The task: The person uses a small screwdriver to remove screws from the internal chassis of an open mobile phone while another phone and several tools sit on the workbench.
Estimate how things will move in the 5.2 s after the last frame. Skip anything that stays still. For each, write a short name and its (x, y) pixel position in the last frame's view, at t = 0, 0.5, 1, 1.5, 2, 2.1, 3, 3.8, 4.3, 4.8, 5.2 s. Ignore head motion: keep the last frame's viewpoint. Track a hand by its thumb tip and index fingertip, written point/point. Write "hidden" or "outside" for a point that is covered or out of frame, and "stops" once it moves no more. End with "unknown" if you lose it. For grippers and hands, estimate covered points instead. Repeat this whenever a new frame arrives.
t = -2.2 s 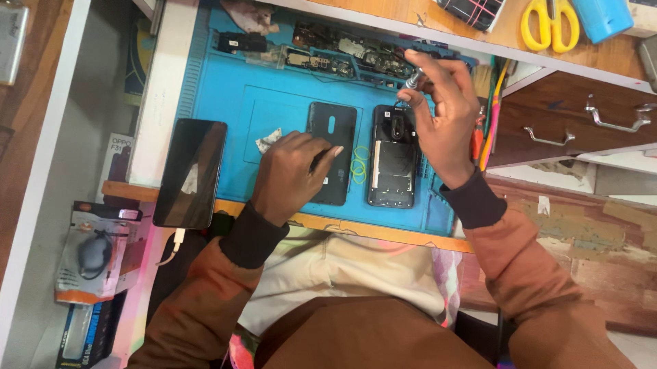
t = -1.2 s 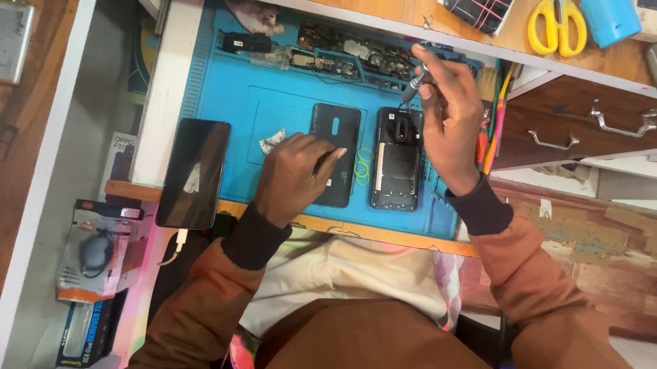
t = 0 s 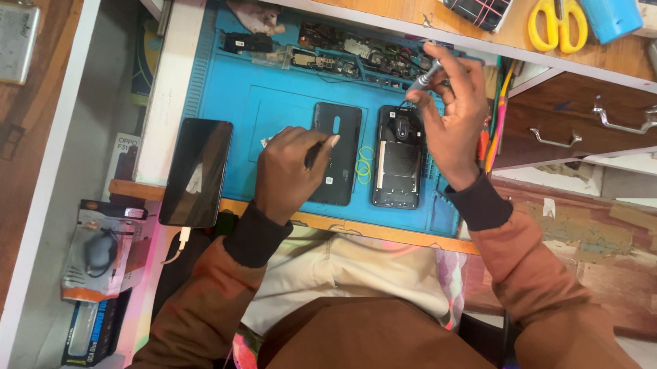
small silver precision screwdriver: (424, 78) (417, 80) (414, 79) (378, 108) (450, 69) (453, 71) (436, 78) (436, 77) (439, 82) (432, 85) (433, 82)
left hand: (334, 139)/(325, 143) (329, 138)/(320, 142) (332, 142)/(321, 144) (347, 159)/(339, 142) (338, 151)/(326, 154) (338, 152)/(325, 154) (334, 145)/(324, 148) (351, 168)/(355, 136) stops
right hand: (411, 89)/(429, 48) (426, 93)/(418, 49) (409, 94)/(422, 43) (376, 119)/(403, 61) (441, 75)/(478, 28) (441, 77)/(477, 33) (434, 85)/(446, 37) (416, 89)/(440, 41) (414, 93)/(443, 52) (430, 85)/(433, 60) (428, 85)/(434, 54)

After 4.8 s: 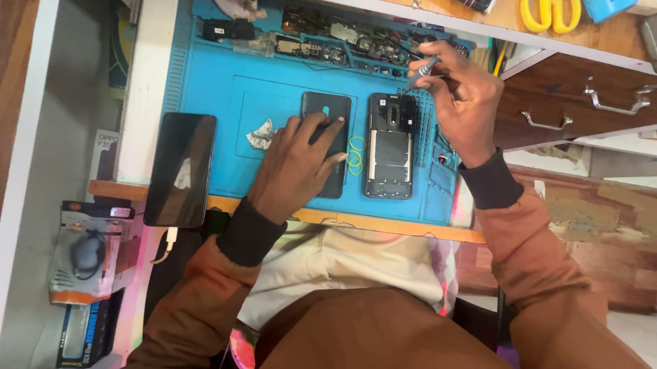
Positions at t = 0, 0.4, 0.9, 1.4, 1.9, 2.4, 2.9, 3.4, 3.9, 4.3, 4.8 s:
small silver precision screwdriver: (423, 71) (424, 68) (425, 66) (425, 67) (427, 67) (426, 67) (427, 67) (428, 68) (428, 66) (428, 64) (374, 106)
left hand: (341, 159)/(341, 122) (339, 156)/(340, 126) (339, 155)/(339, 126) (338, 156)/(339, 125) (337, 158)/(340, 127) (337, 158)/(339, 126) (337, 158)/(339, 126) (338, 158)/(340, 128) (337, 158)/(340, 128) (338, 157)/(340, 128) (346, 149)/(339, 143)
right hand: (421, 71)/(423, 44) (419, 71)/(424, 38) (423, 71)/(424, 38) (419, 78)/(422, 39) (426, 73)/(431, 35) (433, 64)/(428, 35) (423, 77)/(428, 39) (444, 71)/(428, 36) (424, 76)/(425, 34) (424, 73)/(436, 22) (370, 121)/(384, 58)

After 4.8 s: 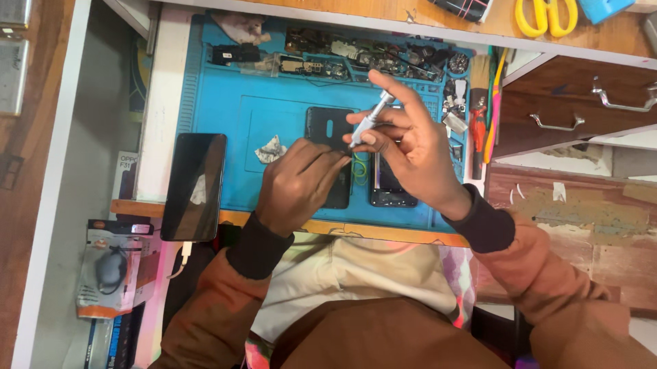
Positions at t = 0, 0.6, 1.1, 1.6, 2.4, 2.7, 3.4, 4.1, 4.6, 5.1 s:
small silver precision screwdriver: (370, 119) (445, 77) (437, 84) (436, 84) (435, 90) (444, 82) (442, 85) (442, 84) (447, 76) (451, 74)
left hand: (345, 161)/(338, 155) (332, 161)/(326, 159) (334, 160)/(328, 158) stops
right hand: (367, 133)/(377, 73) (440, 84)/(465, 37) (421, 92)/(440, 52) (418, 91)/(433, 63) (457, 87)/(435, 67) (446, 91)/(450, 54) (470, 85)/(445, 48) (461, 84)/(445, 49) (450, 82)/(474, 37) (451, 79)/(470, 36)

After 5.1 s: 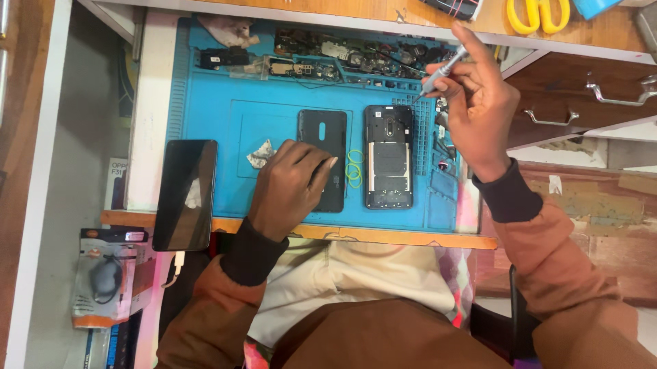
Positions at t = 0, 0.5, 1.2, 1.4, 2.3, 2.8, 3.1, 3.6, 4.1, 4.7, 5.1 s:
small silver precision screwdriver: (441, 72) (436, 76) (428, 82) (424, 84) (412, 91) (408, 91) (407, 91) (411, 90) stops
right hand: (442, 77)/(460, 33) (432, 79)/(456, 31) (425, 83)/(448, 39) (422, 89)/(443, 43) (410, 92)/(408, 67) (409, 95)/(403, 70) (421, 92)/(403, 71) (417, 93)/(409, 68) (422, 92)/(417, 65) (425, 92)/(415, 73) (416, 91)/(417, 64)

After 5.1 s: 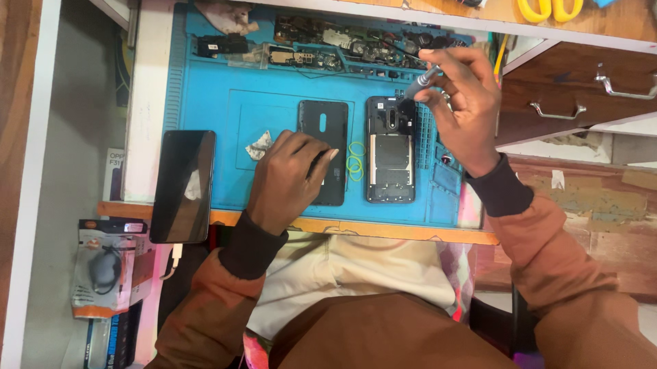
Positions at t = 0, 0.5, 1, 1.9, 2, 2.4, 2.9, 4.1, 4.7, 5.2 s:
small silver precision screwdriver: (422, 81) (422, 80) (423, 80) (420, 80) (421, 79) (420, 79) (415, 80) (384, 112) (438, 76) (417, 89)
left hand: (331, 155)/(326, 150) (331, 156)/(326, 151) (332, 157)/(326, 151) (330, 157)/(326, 152) (330, 157)/(326, 152) (331, 157)/(326, 152) (330, 156)/(325, 151) (345, 169)/(332, 153) (329, 156)/(320, 153) (329, 155)/(321, 152)
right hand: (424, 82)/(425, 53) (430, 79)/(424, 54) (423, 85)/(423, 48) (423, 84)/(424, 48) (417, 92)/(425, 47) (418, 92)/(421, 50) (425, 86)/(414, 56) (382, 124)/(403, 59) (431, 80)/(467, 31) (400, 100)/(416, 67)

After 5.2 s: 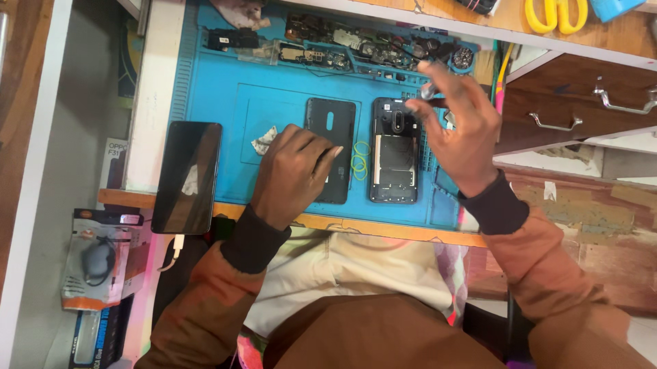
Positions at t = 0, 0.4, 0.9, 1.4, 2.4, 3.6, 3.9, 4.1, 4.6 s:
right hand: (411, 100)/(430, 68) (411, 99)/(421, 76) (422, 101)/(433, 71) (431, 93)/(437, 64) (429, 96)/(429, 73) (430, 92)/(433, 67) (427, 90)/(436, 60) (431, 93)/(438, 60) (424, 93)/(432, 65)

